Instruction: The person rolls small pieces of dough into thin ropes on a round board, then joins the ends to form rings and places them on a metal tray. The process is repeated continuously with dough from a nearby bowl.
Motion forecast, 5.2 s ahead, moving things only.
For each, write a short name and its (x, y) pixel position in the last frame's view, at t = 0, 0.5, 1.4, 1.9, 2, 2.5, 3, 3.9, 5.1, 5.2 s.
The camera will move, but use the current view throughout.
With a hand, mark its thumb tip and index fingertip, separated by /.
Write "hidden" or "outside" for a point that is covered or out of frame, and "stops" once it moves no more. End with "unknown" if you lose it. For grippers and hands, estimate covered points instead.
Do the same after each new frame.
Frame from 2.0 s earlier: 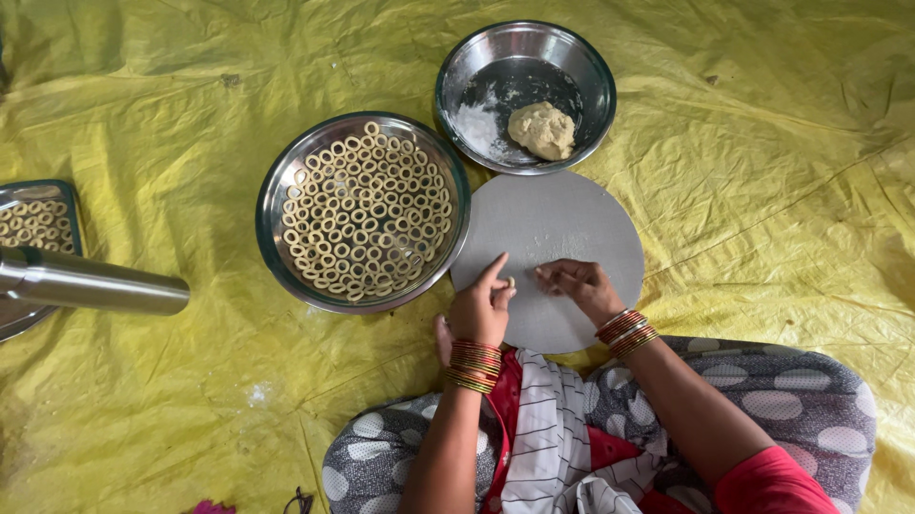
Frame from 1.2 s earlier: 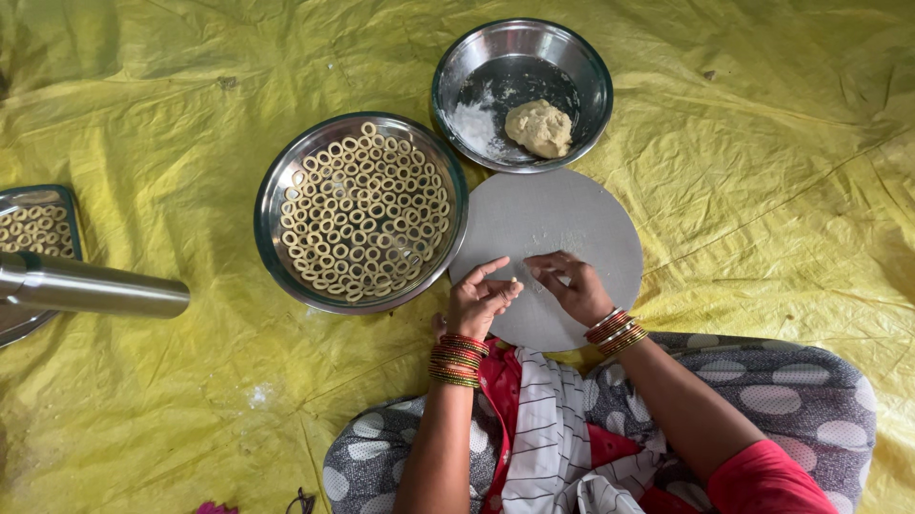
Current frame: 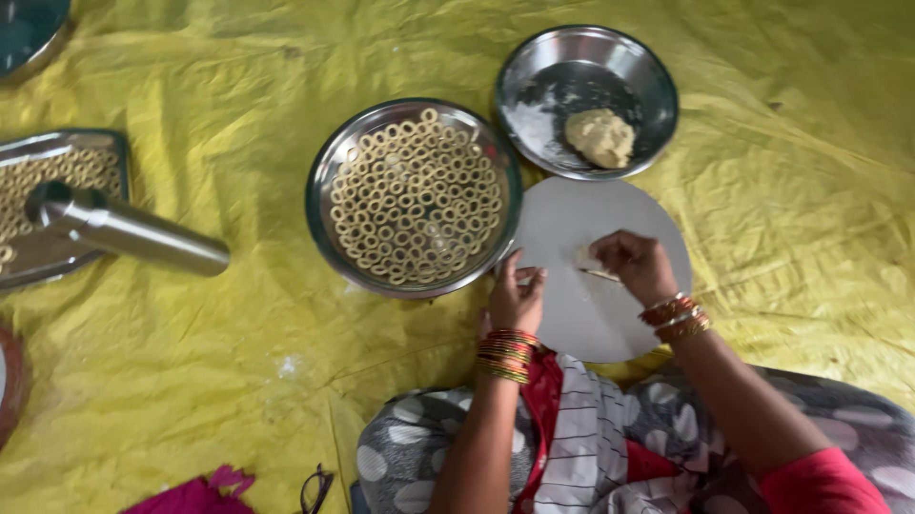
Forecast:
small dough ring: (586, 256) (467, 116) hidden hidden hidden hidden hidden hidden hidden hidden
thin dough rope / ring: (603, 276) (603, 276) (603, 276) (603, 276) (604, 277) (569, 309) (563, 314) (569, 292) stops
left hand: (543, 272)/(521, 251) (510, 236)/(491, 222) (492, 234)/(478, 218) (508, 258)/(498, 237) (516, 258)/(510, 242) (561, 311)/(569, 281) (546, 303)/(556, 279) (554, 311)/(555, 305) (561, 304)/(568, 276) (564, 303)/(573, 270)
right hand: (606, 251)/(594, 251) (477, 109)/(472, 113) (480, 115)/(474, 107) (600, 281)/(607, 258) (605, 291)/(608, 270) (593, 304)/(589, 296) (580, 304)/(576, 295) (593, 289)/(584, 278) (578, 301)/(576, 286) (578, 298)/(575, 284)

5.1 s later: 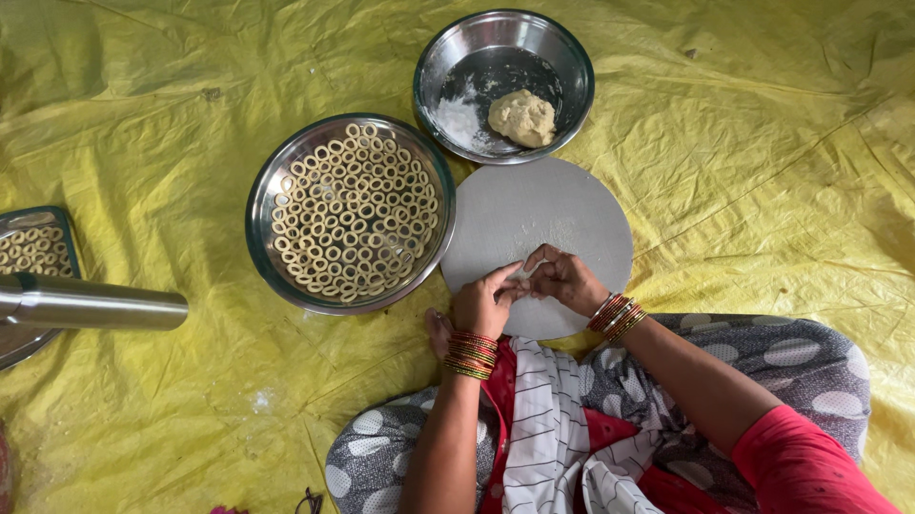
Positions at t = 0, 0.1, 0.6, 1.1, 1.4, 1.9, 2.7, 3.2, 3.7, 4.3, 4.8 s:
left hand: (515, 290)/(517, 262) (517, 289)/(519, 256) (518, 282)/(508, 252) (513, 275)/(506, 254) (508, 274)/(501, 252) (508, 274)/(496, 256) (523, 285)/(500, 251) (516, 278)/(500, 252) (511, 280)/(498, 254) stops

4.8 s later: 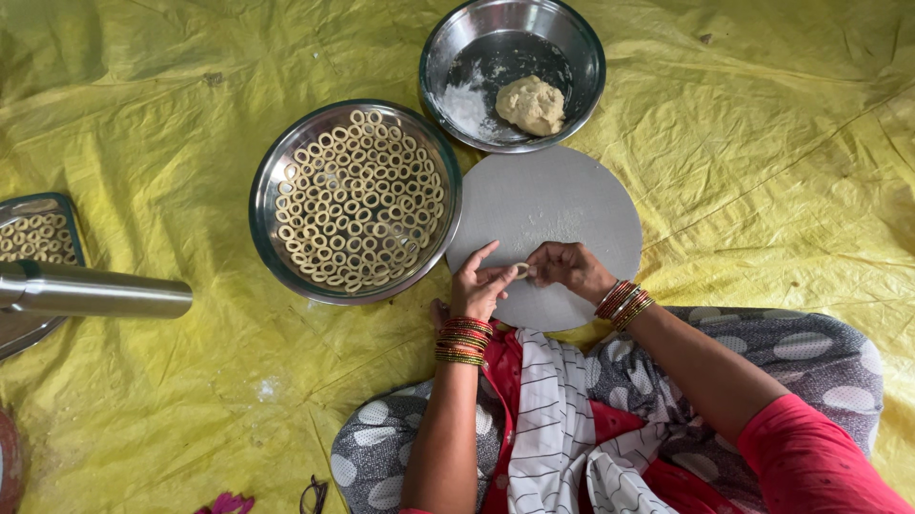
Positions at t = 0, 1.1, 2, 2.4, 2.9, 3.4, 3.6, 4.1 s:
thin dough rope / ring: (523, 268) (448, 142) (407, 106) (402, 106) hidden hidden hidden hidden
large dough lump: (530, 106) (530, 106) (530, 106) (530, 106) (530, 106) (505, 88) (515, 93) (515, 106)
left hand: (515, 269)/(496, 244) (464, 238)/(458, 226) (456, 231)/(450, 215) (459, 230)/(454, 216) (457, 228)/(453, 215) (458, 231)/(455, 218) (501, 245)/(495, 234) (553, 311)/(524, 251)
right hand: (541, 275)/(528, 268) (465, 132)/(461, 139) (415, 95)/(410, 98) (408, 103)/(410, 98) (415, 93)/(414, 96) (504, 84)/(516, 54) (523, 108)/(525, 87) (517, 111)/(511, 93)

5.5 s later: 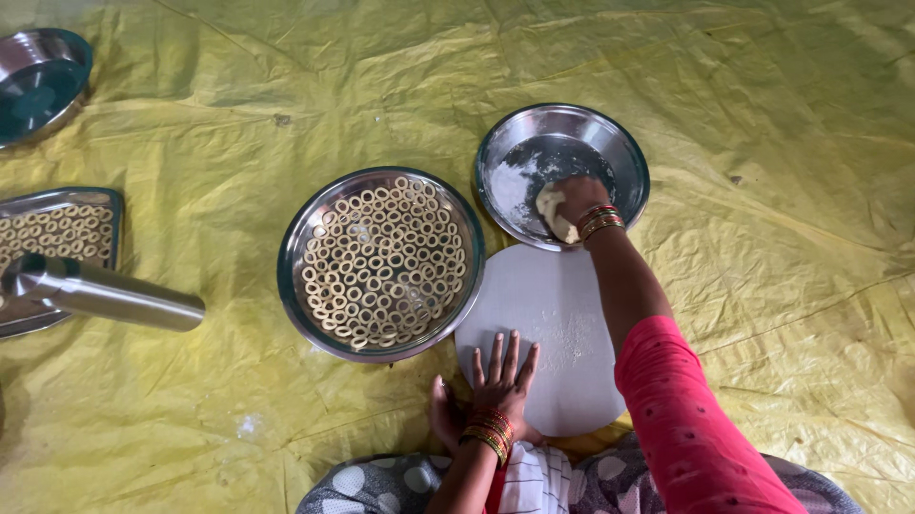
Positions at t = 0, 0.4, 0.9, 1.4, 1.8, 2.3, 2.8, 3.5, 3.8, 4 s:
large dough lump: (558, 210) (575, 207) (586, 214) (601, 227) (621, 237) (626, 238) stops
small dough portion: hidden hidden hidden hidden hidden (627, 270) (562, 310) (559, 314) (554, 325) (541, 328)
steel bowl with flour: (562, 176) (562, 176) (593, 185) (622, 194) (648, 209) (663, 220) stops
left hand: (542, 445)/(531, 343) (541, 435)/(533, 338) (540, 441)/(532, 337) (538, 436)/(532, 335) (540, 440)/(535, 336) (535, 439)/(530, 336) (536, 437)/(532, 335) (530, 427)/(524, 341) (521, 408)/(516, 342) (467, 377)/(497, 339)
right hand: (561, 211)/(555, 188) (576, 221)/(579, 201) (579, 233)/(574, 215) (595, 246)/(591, 227) (617, 254)/(614, 235) (639, 266)/(636, 243) (557, 358)/(547, 317) (564, 310)/(568, 293) (556, 307)/(564, 290) (540, 336)/(547, 310)

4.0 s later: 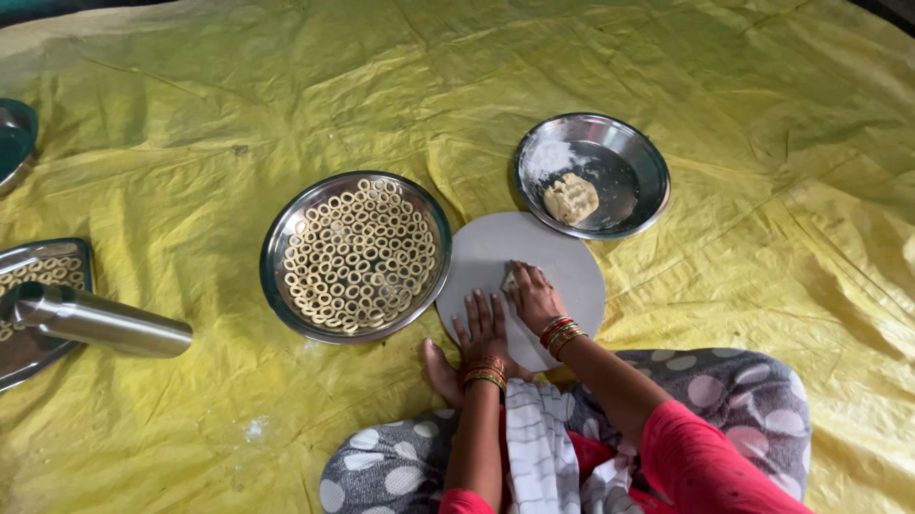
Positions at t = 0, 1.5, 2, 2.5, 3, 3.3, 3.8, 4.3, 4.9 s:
small dough portion: (515, 281) (506, 292) (526, 292) (539, 250) (524, 276) (533, 304) (505, 261) (501, 268) (522, 289)
left hand: (460, 343)/(480, 306) (515, 359)/(479, 282) (520, 373)/(479, 287) stops
right hand: (515, 287)/(516, 264) (501, 293)/(517, 257) (531, 310)/(526, 284) (473, 231)/(494, 195) (485, 292)/(516, 247) (520, 333)/(538, 290) (490, 231)/(517, 193) (497, 245)/(522, 210) (502, 297)/(518, 257)

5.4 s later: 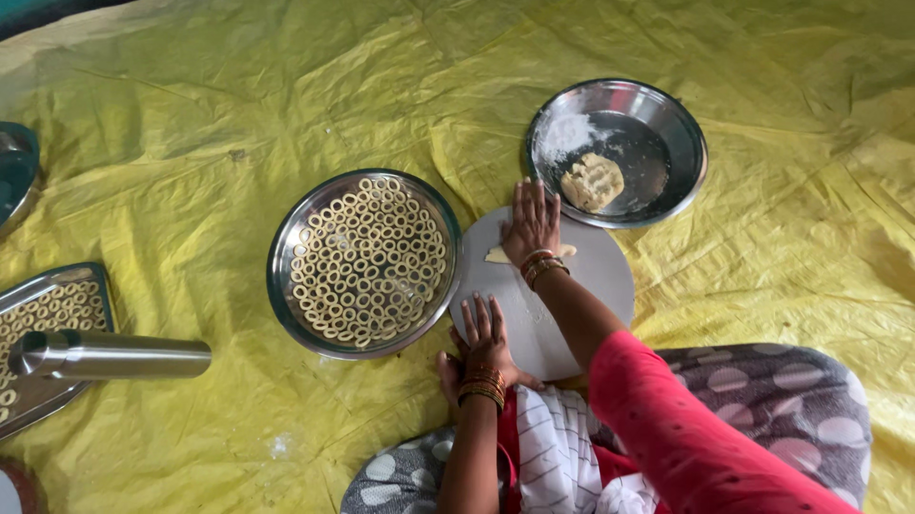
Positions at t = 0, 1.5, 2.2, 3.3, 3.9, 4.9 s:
small dough portion: (529, 253) (555, 278) hidden (517, 289) (508, 253) (569, 290)
right hand: (503, 229)/(518, 187) (509, 308)/(501, 271) (490, 214)/(523, 179) (501, 296)/(516, 245) (498, 214)/(532, 173) (505, 315)/(508, 271)

